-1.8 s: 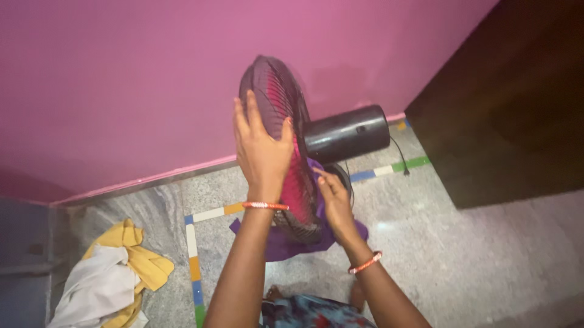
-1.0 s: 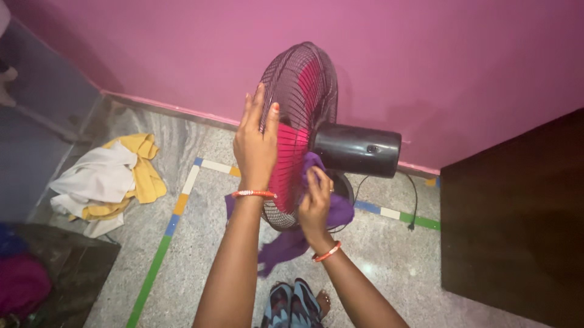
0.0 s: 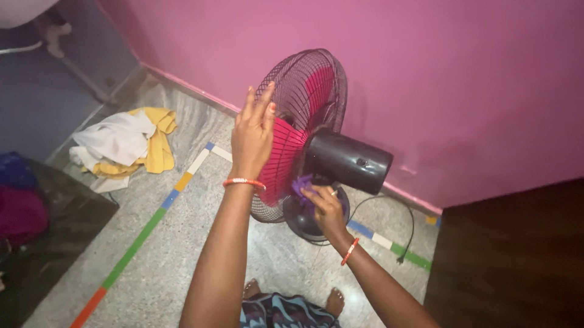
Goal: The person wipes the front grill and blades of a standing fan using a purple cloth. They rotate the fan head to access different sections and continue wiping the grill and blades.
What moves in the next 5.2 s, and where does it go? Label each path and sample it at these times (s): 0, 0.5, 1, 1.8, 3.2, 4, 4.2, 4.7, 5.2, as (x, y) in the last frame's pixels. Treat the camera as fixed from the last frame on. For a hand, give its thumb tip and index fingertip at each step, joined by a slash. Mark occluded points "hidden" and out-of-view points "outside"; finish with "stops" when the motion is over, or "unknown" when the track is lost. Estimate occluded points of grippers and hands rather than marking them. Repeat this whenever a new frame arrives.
purple cloth: (305, 193) (291, 171) (302, 189) (291, 219) (288, 215) (289, 203) (291, 201) (294, 196) (321, 196)
black standing fan with pink blades: (308, 144) (307, 149) (304, 154) (300, 148) (303, 144) (302, 144) (302, 143) (301, 140) (297, 139)
left hand: (273, 105)/(273, 84) (266, 109)/(266, 86) (265, 111)/(264, 87) (264, 111)/(259, 87) (284, 119)/(261, 92) (284, 126)/(258, 93) (285, 127)/(257, 95) stops
right hand: (315, 199)/(301, 187) (297, 182)/(288, 171) (309, 198)/(303, 177) (302, 173)/(303, 165) (302, 166)/(302, 163) (302, 153)/(302, 148) (303, 148)/(304, 144) (305, 141)/(307, 134) (314, 154)/(304, 144)

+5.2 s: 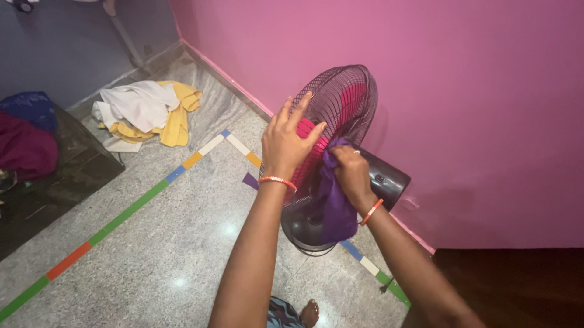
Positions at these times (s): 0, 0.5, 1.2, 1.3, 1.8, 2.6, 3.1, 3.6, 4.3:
purple cloth: (336, 200) (336, 190) (334, 187) (334, 180) (338, 171) (335, 181) (323, 177) (324, 180) (312, 190)
right hand: (339, 160)/(333, 148) (341, 148)/(336, 137) (343, 159)/(343, 142) (353, 144)/(346, 134) (357, 134)/(355, 124) (353, 145)/(344, 126) (334, 144)/(344, 137) (328, 152)/(334, 149) (325, 161)/(332, 158)

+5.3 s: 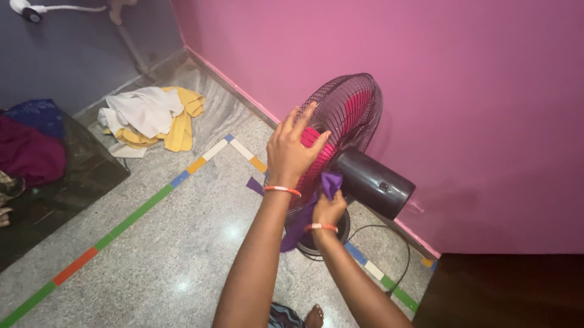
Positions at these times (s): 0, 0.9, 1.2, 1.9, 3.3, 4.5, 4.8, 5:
purple cloth: (310, 206) (307, 206) (307, 200) (304, 203) (357, 199) (465, 221) (401, 241) (377, 227)
black standing fan with pink blades: (338, 155) (338, 155) (340, 156) (346, 146) (332, 157) (346, 168) (338, 159) (337, 155)
left hand: (329, 134)/(313, 102) (329, 134)/(312, 101) (329, 135)/(314, 103) (314, 126)/(316, 106) (341, 206)/(337, 194) (333, 169)/(289, 135) (317, 156)/(291, 115) (313, 150)/(294, 107)
right hand: (322, 185)/(324, 180) (303, 203)/(307, 196) (318, 185)/(322, 180) (327, 162)/(333, 146) (388, 179)/(390, 165) (574, 150)/outside (402, 163)/(407, 142) (375, 176)/(381, 157)

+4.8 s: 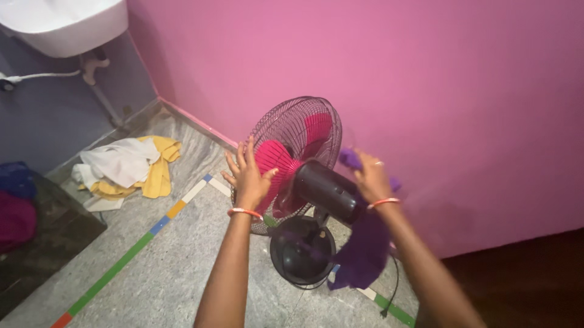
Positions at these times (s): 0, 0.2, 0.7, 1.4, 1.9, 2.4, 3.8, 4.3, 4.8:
purple cloth: (365, 239) (345, 231) (304, 226) (316, 150) (303, 137) (301, 163) (296, 163) (295, 170) (299, 171)
black standing fan with pink blades: (299, 171) (300, 168) (297, 165) (295, 167) (291, 167) (290, 169) stops
left hand: (279, 170)/(249, 136) (275, 166)/(252, 129) (278, 155)/(259, 114) (279, 164)/(267, 111) (277, 164)/(261, 114) (278, 165)/(259, 114) (279, 166)/(259, 118) (266, 171)/(260, 119) (268, 170)/(261, 119)
right hand: (355, 168)/(357, 148) (337, 183)/(340, 165) (323, 197)/(331, 176) (321, 159)/(317, 138) (304, 151)/(298, 135) (303, 171)/(297, 164) (300, 168)/(294, 156) (295, 175)/(290, 167) (296, 174)/(289, 167)

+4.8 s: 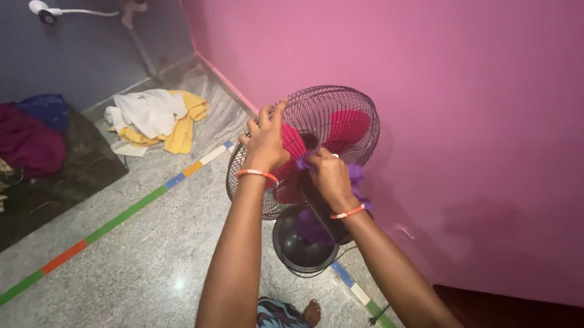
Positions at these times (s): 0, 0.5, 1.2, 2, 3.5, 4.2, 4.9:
purple cloth: (315, 166) (320, 157) (331, 155) (348, 147) (340, 157) (332, 159) (334, 149)
right hand: (311, 167)/(305, 159) (319, 162)/(322, 151) (327, 159)/(333, 148) (345, 144)/(355, 134) (339, 161)/(341, 151) (333, 161)/(332, 151) (325, 163)/(323, 151)

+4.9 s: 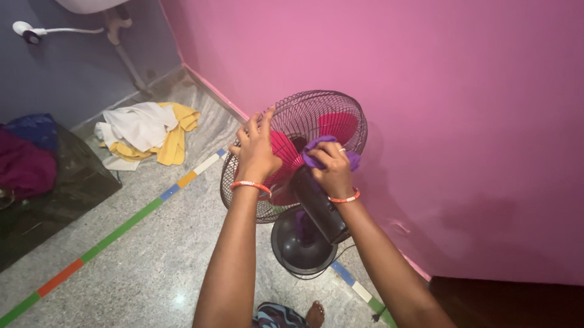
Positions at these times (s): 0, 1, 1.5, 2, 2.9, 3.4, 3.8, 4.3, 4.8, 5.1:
purple cloth: (321, 150) (338, 167) (311, 165) (360, 182) (245, 254) (246, 216) (258, 207) (270, 188) (280, 182) (280, 182)
left hand: (272, 164)/(272, 108) (275, 165)/(273, 108) (277, 160)/(271, 108) (363, 194)/(345, 176) (232, 238)/(224, 233) (269, 174)/(260, 160) (284, 192)/(281, 175) (288, 186)/(280, 170) (284, 174)/(276, 166) (275, 168)/(270, 162)
right hand: (314, 165)/(311, 153) (307, 174)/(301, 166) (314, 174)/(305, 166) (366, 178)/(363, 164) (283, 147)/(286, 97) (278, 137)/(286, 88) (272, 134)/(281, 92) (272, 137)/(285, 96) stops

